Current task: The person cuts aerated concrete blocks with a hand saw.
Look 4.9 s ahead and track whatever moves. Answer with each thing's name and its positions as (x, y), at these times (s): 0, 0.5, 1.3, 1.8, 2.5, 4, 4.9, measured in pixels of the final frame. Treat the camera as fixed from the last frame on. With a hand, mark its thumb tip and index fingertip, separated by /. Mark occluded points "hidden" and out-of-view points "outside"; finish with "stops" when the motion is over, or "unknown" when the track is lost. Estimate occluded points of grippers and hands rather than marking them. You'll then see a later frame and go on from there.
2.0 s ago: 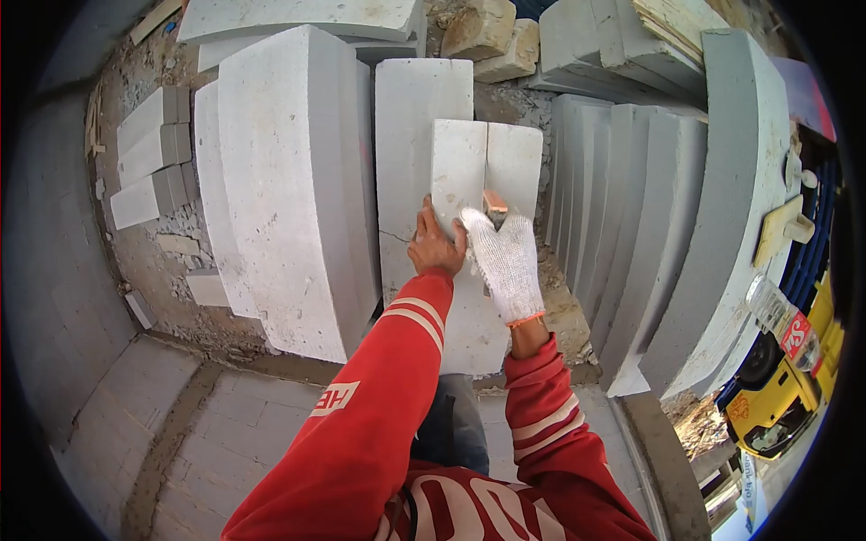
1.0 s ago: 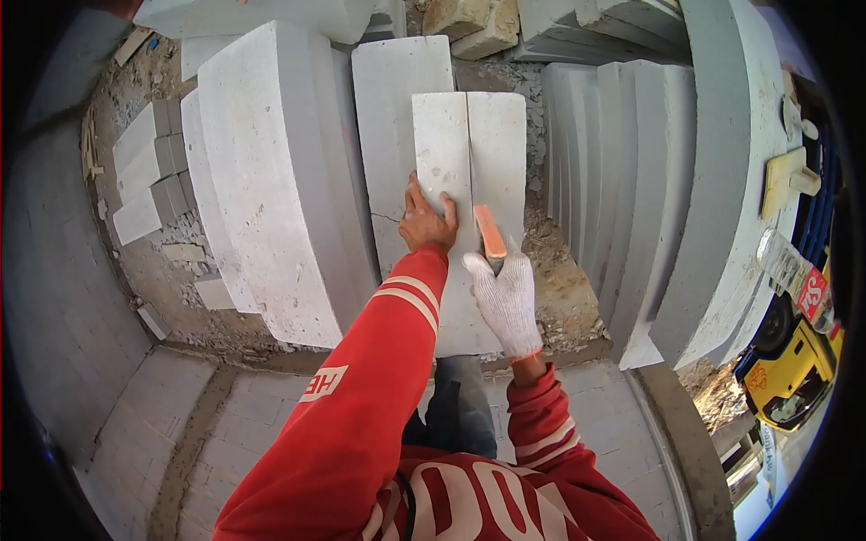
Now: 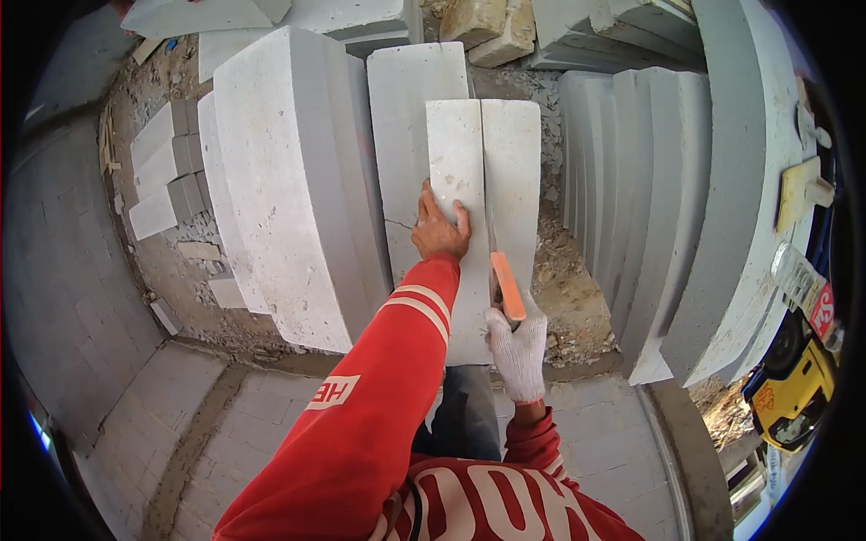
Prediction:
hand saw with orange handle: (497, 254) (496, 258) (499, 308) (498, 334) (490, 257) (495, 277) (498, 342)
right hand: (491, 320)/(496, 303) (493, 325)/(497, 305) (487, 375)/(505, 336) (482, 380)/(504, 347) (476, 316)/(486, 311) (480, 331)/(492, 317) (478, 387)/(501, 354)

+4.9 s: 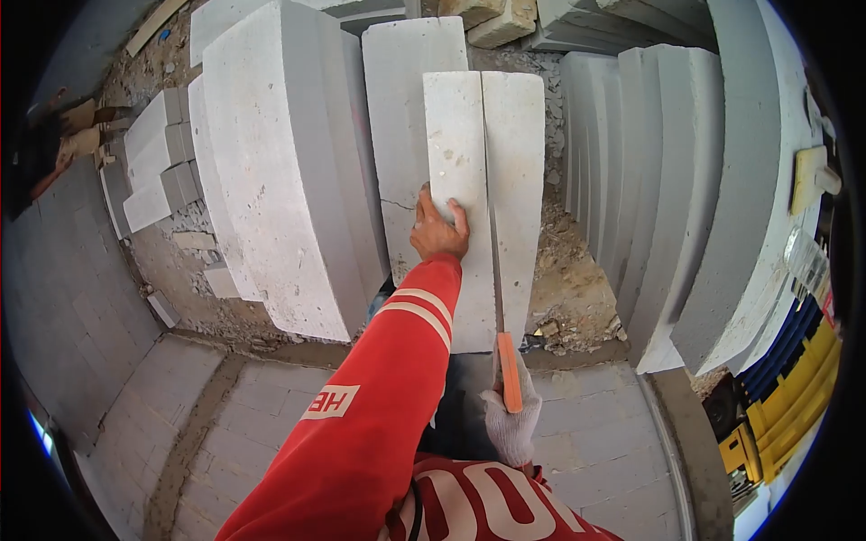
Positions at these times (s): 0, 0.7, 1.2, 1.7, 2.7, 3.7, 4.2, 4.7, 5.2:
hand saw with orange handle: (502, 327) (496, 211) (497, 230) (495, 238) (485, 297) (502, 320) (501, 288) (500, 215) (488, 199)
right hand: (481, 375)/(505, 341) (475, 265)/(491, 253) (485, 289)/(493, 277) (474, 295)/(487, 289) (462, 343)/(486, 316) (485, 364)/(503, 336) (496, 334)/(508, 306) (506, 209)/(511, 220) (493, 213)/(496, 229)

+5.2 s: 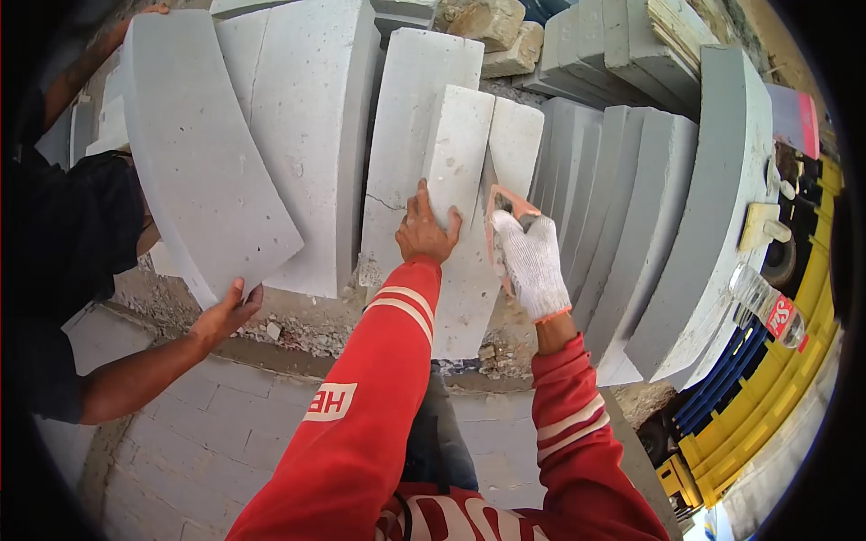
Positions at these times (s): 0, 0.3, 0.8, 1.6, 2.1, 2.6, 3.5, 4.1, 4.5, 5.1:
hand saw with orange handle: (498, 203) (494, 179) (496, 187) (494, 260) (487, 267) (480, 271) (494, 186) (491, 224) (482, 248) (469, 271)
left hand: (453, 211)/(420, 179) (450, 211)/(418, 180) (453, 211)/(420, 181) (450, 209)/(420, 181) (450, 205)/(422, 179) (488, 102)/(473, 81) (488, 109)/(468, 94) (502, 115)/(470, 88) (496, 113)/(467, 88) (492, 105)/(469, 84)
right hand: (501, 216)/(500, 231) (490, 158)/(489, 175) (487, 205)/(485, 227) (482, 315)/(485, 314) (454, 329)/(463, 317) (445, 335)/(474, 304) (479, 241)/(490, 224) (470, 285)/(481, 267) (465, 307)/(471, 303) (442, 338)/(462, 312)

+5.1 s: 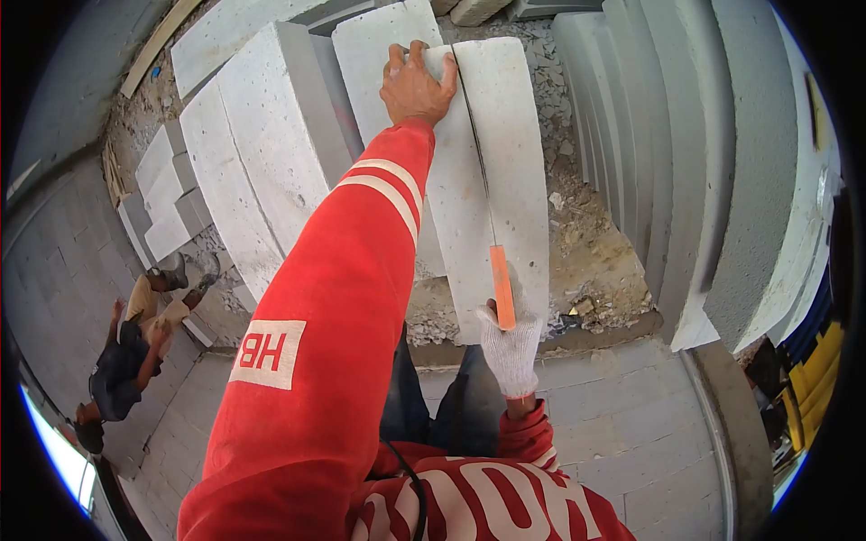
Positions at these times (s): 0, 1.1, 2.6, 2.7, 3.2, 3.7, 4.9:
hand saw with orange handle: (497, 246) (485, 196) (506, 318) (499, 261) (511, 311) (510, 308) (504, 260)
right hand: (480, 327)/(497, 294) (465, 265)/(501, 221) (483, 372)/(507, 341) (483, 337)/(502, 305) (489, 367)/(513, 332) (495, 365)/(511, 336) (484, 340)/(504, 305)

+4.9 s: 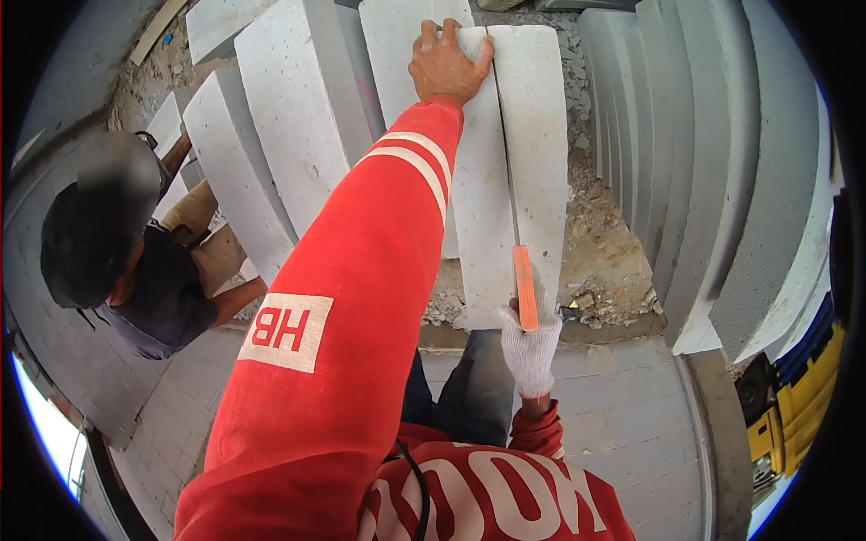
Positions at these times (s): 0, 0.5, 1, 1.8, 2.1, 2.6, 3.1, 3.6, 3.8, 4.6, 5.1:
hand saw with orange handle: (520, 248) (503, 147) (551, 337) (516, 277) (509, 146) (510, 113) (514, 137) (533, 215) (514, 133) (515, 158) (513, 143)
right hand: (494, 327)/(517, 292) (486, 213)/(514, 181) (510, 469)/(543, 442) (500, 353)/(523, 318) (509, 204)/(516, 206) (510, 163)/(514, 161) (513, 177)/(521, 184) (532, 260)/(540, 217) (511, 189)/(521, 179) (511, 218)/(524, 207) (501, 194)/(522, 183)

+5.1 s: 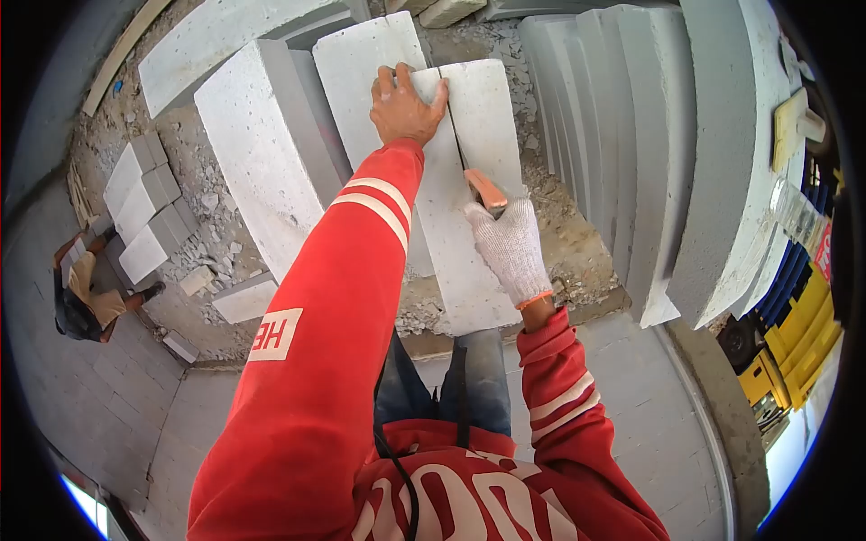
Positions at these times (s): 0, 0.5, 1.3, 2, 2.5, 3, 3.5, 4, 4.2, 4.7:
hand saw with orange handle: (472, 177) (487, 240) (487, 244) (471, 190) (557, 399) (546, 213) (538, 203) (539, 199) (535, 221) (527, 223)
left hand: (445, 83)/(406, 72) (445, 89)/(407, 78) (448, 90)/(410, 79) (444, 81)/(404, 72) (443, 79)/(406, 69) (437, 78)/(406, 65) (432, 77)/(407, 67) (430, 76)/(407, 68) (430, 77)/(408, 70) (449, 146)/(414, 114)
right hand: (467, 226)/(483, 210) (484, 290)/(502, 255) (485, 297)/(501, 262) (473, 257)/(479, 224) (541, 462)/(566, 431) (532, 268)/(551, 247) (530, 253)/(540, 245) (532, 236)/(533, 242) (521, 233)/(522, 234) (514, 231)/(515, 217)

